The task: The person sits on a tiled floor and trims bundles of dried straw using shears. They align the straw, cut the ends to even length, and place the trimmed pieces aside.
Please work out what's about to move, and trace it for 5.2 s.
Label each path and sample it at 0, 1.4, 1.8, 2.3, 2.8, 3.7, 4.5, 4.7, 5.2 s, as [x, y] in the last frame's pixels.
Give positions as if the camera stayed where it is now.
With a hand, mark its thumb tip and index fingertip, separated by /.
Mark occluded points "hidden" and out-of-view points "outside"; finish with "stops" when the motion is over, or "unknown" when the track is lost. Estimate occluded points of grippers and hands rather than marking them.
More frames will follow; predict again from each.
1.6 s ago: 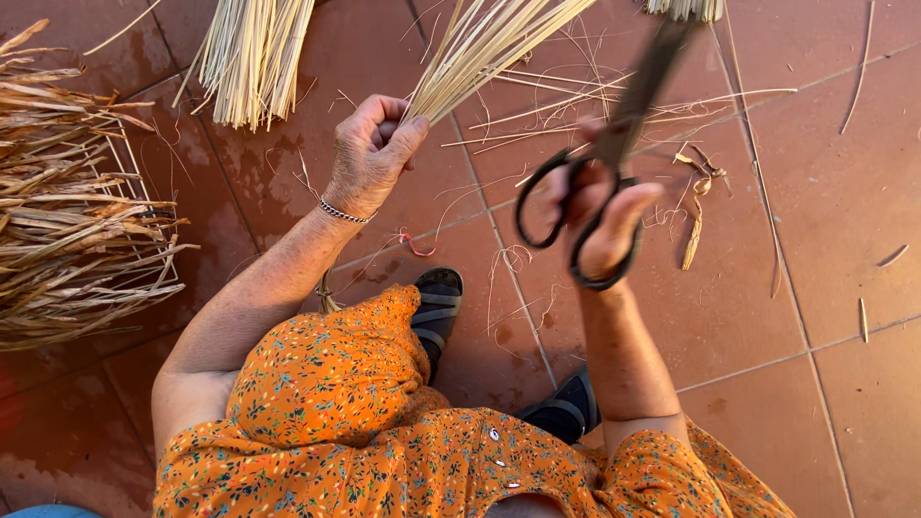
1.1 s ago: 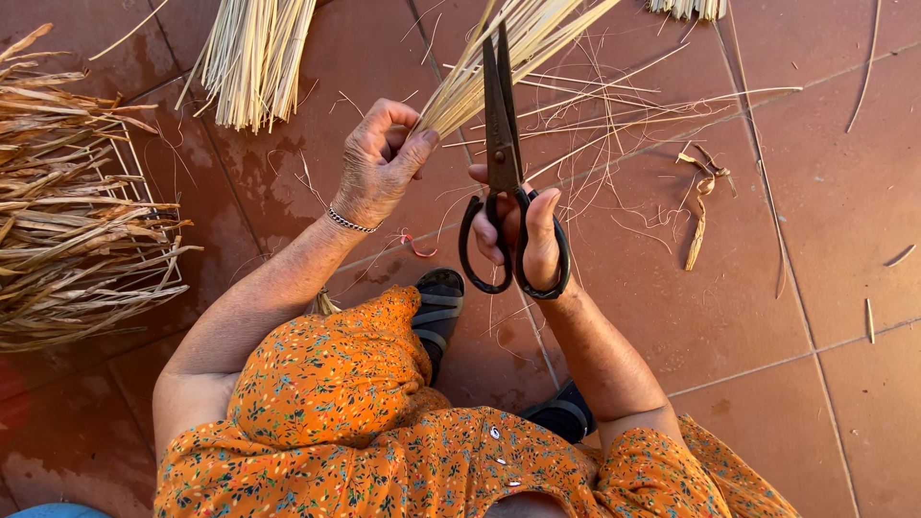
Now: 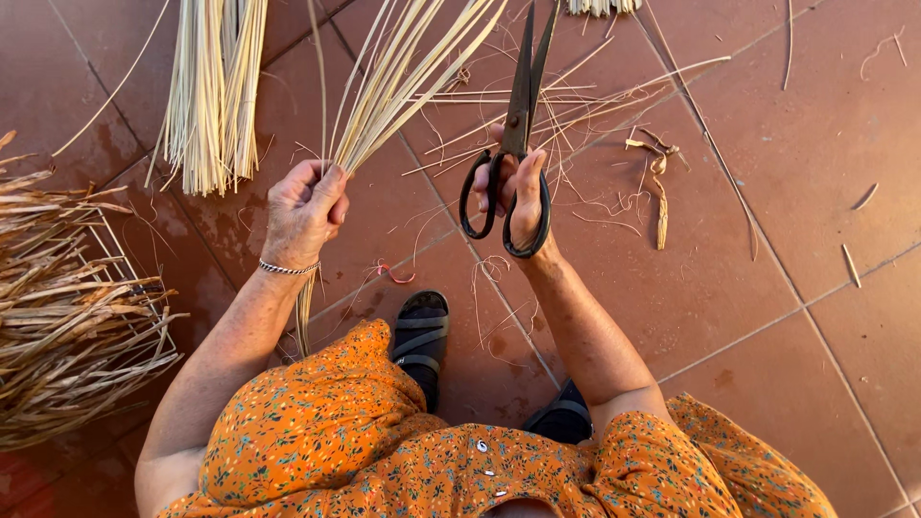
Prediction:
black-handled metal shears: [514, 137] [512, 132] [521, 121] [533, 124] [546, 136] [520, 129] [456, 141] [447, 134] [583, 82]
fanned bundle of pale straw: [367, 127] [371, 153] [370, 152] [374, 144] [352, 136] [361, 148] [390, 127] [399, 132] [400, 137]
left hand: [338, 170]/[346, 180] [344, 206]/[339, 203] [343, 206]/[338, 204] [344, 195]/[342, 198] [323, 185]/[326, 193] [330, 194]/[335, 201] [360, 180]/[362, 182] [369, 186]/[371, 187] [365, 186]/[372, 189]
right hand: [549, 154]/[495, 126] [568, 141]/[480, 130] [568, 126]/[489, 126] [557, 148]/[506, 124] [561, 162]/[530, 118] [526, 143]/[497, 129] [524, 175]/[437, 144] [514, 154]/[425, 139] [609, 116]/[545, 80]

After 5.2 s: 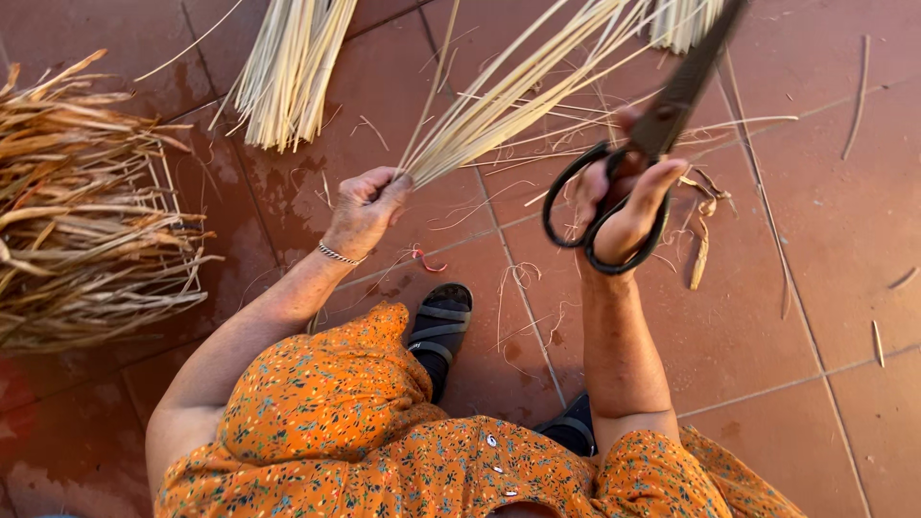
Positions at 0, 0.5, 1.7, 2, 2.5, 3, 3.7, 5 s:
black-handled metal shears: [655, 129] [551, 154] [570, 174] [578, 168] [619, 154] [561, 153] [561, 159] [572, 144]
fanned bundle of pale straw: [453, 141] [438, 153] [443, 132] [441, 130] [436, 123] [420, 117] [405, 120] [398, 129]
left hand: [410, 183]/[415, 186] [382, 202]/[391, 214] [421, 158]/[426, 177] [412, 159]/[416, 181] [410, 165]/[406, 160] [393, 147]/[396, 161] [377, 145]/[382, 164] [367, 157]/[374, 178]
right hand: [674, 170]/[615, 118] [589, 155]/[532, 165] [568, 173]/[553, 180] [563, 185]/[581, 161] [600, 169]/[597, 163] [531, 184]/[576, 147] [546, 181]/[574, 153] [544, 180]/[592, 133]

